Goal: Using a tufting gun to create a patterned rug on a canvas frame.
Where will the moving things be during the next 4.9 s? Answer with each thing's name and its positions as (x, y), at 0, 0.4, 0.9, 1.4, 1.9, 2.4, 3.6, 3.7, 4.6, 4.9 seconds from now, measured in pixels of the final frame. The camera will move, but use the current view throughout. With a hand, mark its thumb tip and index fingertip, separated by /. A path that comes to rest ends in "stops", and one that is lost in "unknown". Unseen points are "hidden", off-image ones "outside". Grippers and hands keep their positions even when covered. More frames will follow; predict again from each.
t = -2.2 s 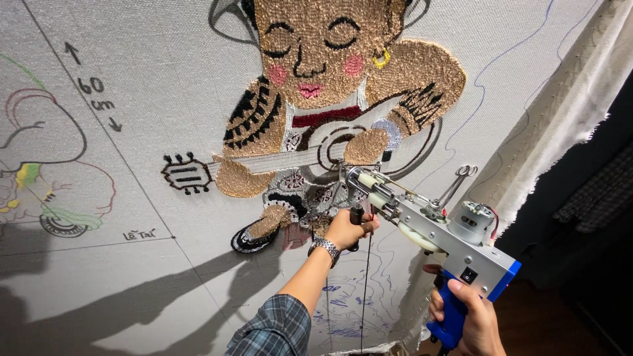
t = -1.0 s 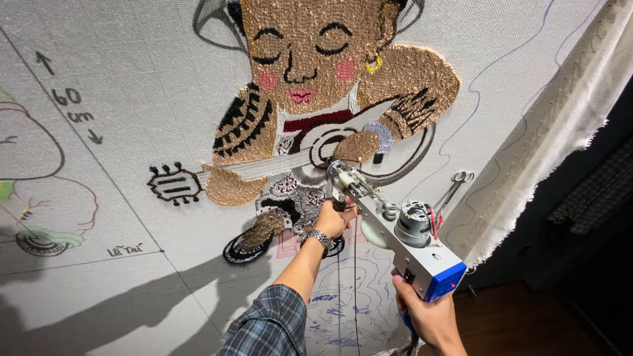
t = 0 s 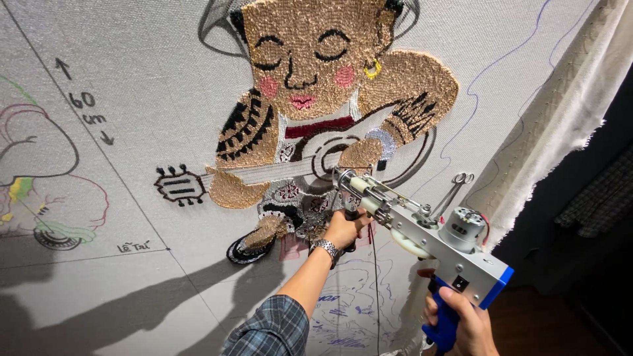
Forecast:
silver and blue tufting gun: (435, 247) (447, 253) (440, 251) (432, 244) (399, 234) (405, 236) (453, 256) (452, 255) (445, 250) (438, 248)
left hand: (370, 219)/(366, 216) (380, 226)/(373, 224) (380, 230)/(375, 228) (378, 225)/(371, 223) (363, 215)/(358, 215) (362, 209)/(356, 209) (388, 226)/(380, 220) (389, 225)/(379, 220) (382, 228)/(377, 231) (380, 226)/(373, 226)
right hand: (445, 290)/(425, 274) (458, 297)/(434, 278) (453, 295)/(430, 283) (444, 286)/(423, 275) (402, 279)/(408, 287) (405, 279)/(405, 273) (470, 304)/(443, 282) (468, 304)/(441, 285) (459, 297)/(438, 283) (452, 291)/(431, 278)

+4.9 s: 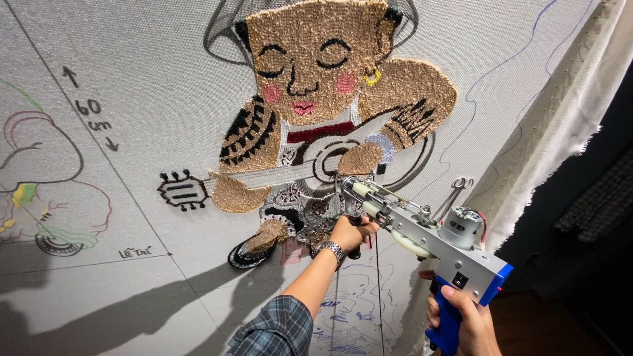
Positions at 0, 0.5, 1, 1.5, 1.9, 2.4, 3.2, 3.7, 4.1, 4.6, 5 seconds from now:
silver and blue tufting gun: (433, 247) (410, 237) (409, 236) (415, 240) (449, 252) (450, 254) (446, 250) (445, 249) (437, 245) (406, 239) (410, 238)
left hand: (377, 227)/(370, 227) (365, 214)/(359, 215) (364, 214)/(357, 214) (368, 214)/(362, 215) (383, 225)/(376, 222) (387, 232)/(378, 229) (386, 231)/(379, 229) (385, 231)/(380, 230) (382, 228)/(376, 226) (365, 215)/(358, 216) (366, 213)/(361, 213)
right hand: (446, 288)/(427, 277) (407, 276)/(403, 272) (407, 275)/(403, 273) (415, 278)/(409, 272) (467, 296)/(445, 278) (465, 300)/(441, 282) (459, 291)/(443, 281) (457, 290)/(441, 280) (448, 289)/(432, 277) (406, 279)/(403, 272) (409, 276)/(404, 276)

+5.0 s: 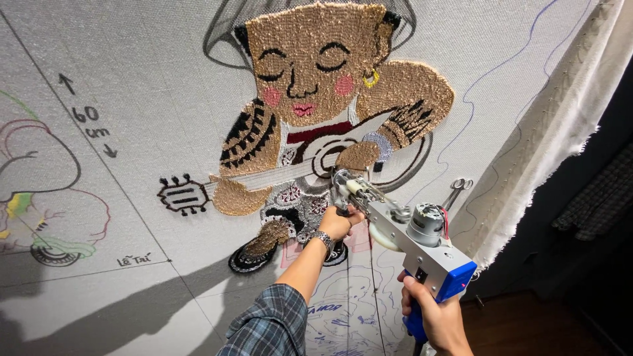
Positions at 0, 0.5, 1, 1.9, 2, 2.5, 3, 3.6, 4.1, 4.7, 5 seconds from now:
silver and blue tufting gun: (408, 240) (415, 241) (417, 240) (460, 253) (461, 252) (446, 249) (438, 243) (419, 238) (419, 241) (433, 245) (456, 257)
left hand: (363, 216)/(359, 215) (365, 216)/(360, 211) (367, 217)/(364, 216) (390, 224)/(385, 223) (391, 225)/(386, 225) (383, 227)/(375, 230) (382, 223)/(371, 226) (370, 217)/(359, 221) (369, 217)/(366, 217) (376, 222)/(366, 222) (386, 227)/(380, 228)
right hand: (407, 279)/(402, 279) (415, 282)/(408, 280) (417, 282)/(409, 278) (476, 304)/(447, 287) (477, 303)/(448, 286) (462, 294)/(436, 284) (454, 285)/(429, 277) (422, 279)/(411, 270) (421, 281)/(410, 280) (448, 287)/(426, 276) (477, 302)/(445, 284)

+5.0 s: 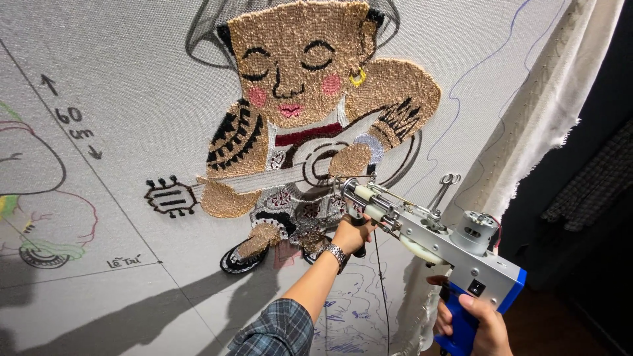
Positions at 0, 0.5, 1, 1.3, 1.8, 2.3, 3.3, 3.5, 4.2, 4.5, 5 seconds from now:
silver and blue tufting gun: (445, 252) (437, 247) (433, 242) (416, 236) (400, 234) (406, 236) (408, 234) (426, 244) (433, 250) (433, 249) (408, 239)
left hand: (377, 224)/(371, 225) (373, 226)/(369, 228) (372, 225)/(366, 227) (366, 218)/(357, 222) (356, 212)/(349, 213) (357, 211)/(349, 210) (358, 212)/(352, 212) (366, 222)/(361, 220) (374, 229)/(369, 231) (374, 229)/(368, 230) (360, 218)/(351, 219)
right hand: (465, 296)/(434, 280) (455, 291)/(426, 277) (449, 283)/(423, 276) (426, 278)/(410, 268) (403, 273)/(396, 272) (408, 275)/(398, 274) (421, 275)/(402, 265) (442, 288)/(418, 274) (451, 293)/(427, 280) (450, 291)/(425, 279) (409, 280)/(402, 270)

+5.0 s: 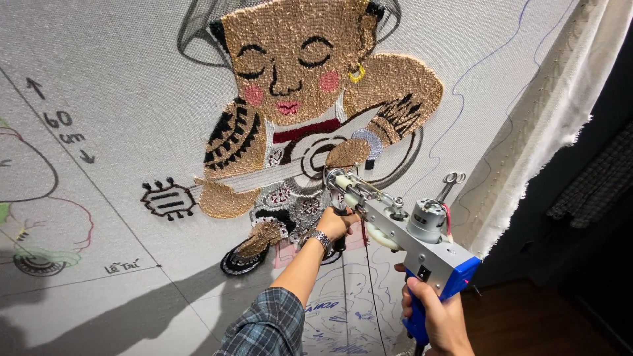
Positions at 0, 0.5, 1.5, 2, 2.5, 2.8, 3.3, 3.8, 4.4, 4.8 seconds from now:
silver and blue tufting gun: (409, 237) (406, 237) (449, 254) (445, 250) (439, 247) (432, 242) (401, 241) (401, 239) (404, 239) (414, 243)
left hand: (360, 216)/(352, 218) (359, 214)/(352, 219) (379, 226)/(375, 221) (373, 228)/(373, 223) (375, 225)/(370, 226) (374, 223)/(367, 222) (358, 215)/(359, 217) (357, 213)/(354, 215) (357, 211)/(353, 213) (364, 216)/(360, 213)
right hand: (411, 279)/(403, 269) (407, 278)/(400, 276) (470, 298)/(435, 283) (466, 294)/(432, 281) (458, 289)/(429, 277) (447, 286)/(424, 275) (411, 291)/(418, 279) (405, 288)/(401, 273) (405, 285)/(403, 273) (420, 289)/(418, 262)

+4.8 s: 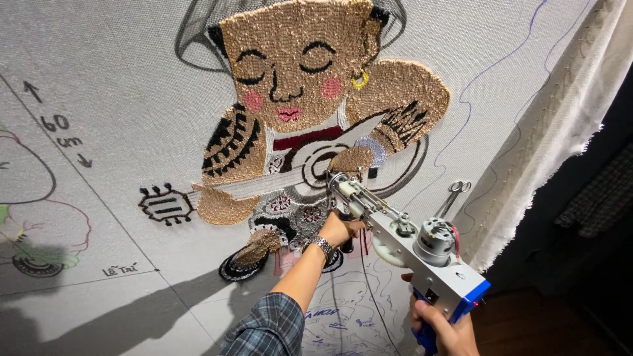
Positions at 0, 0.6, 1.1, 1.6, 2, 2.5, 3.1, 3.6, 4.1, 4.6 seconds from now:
silver and blue tufting gun: (415, 254) (456, 272) (439, 263) (428, 256) (392, 250) (395, 250) (399, 251) (414, 257) (456, 280) (332, 272)
left hand: (364, 224)/(361, 220) (386, 237)/(379, 235) (372, 238)/(367, 235) (368, 231)/(358, 230) (349, 220)/(346, 222) (352, 221)/(349, 223) (352, 220)/(349, 222) (360, 226)/(355, 223) (377, 239)/(374, 238) (279, 280)/(280, 283)
right hand: (421, 304)/(419, 275) (482, 329)/(449, 296) (457, 316)/(432, 293) (444, 305)/(422, 285) (392, 300)/(400, 303) (395, 297)/(390, 289) (397, 299)/(393, 287) (417, 307)/(408, 286) (479, 337)/(448, 307) (422, 227)/(383, 215)

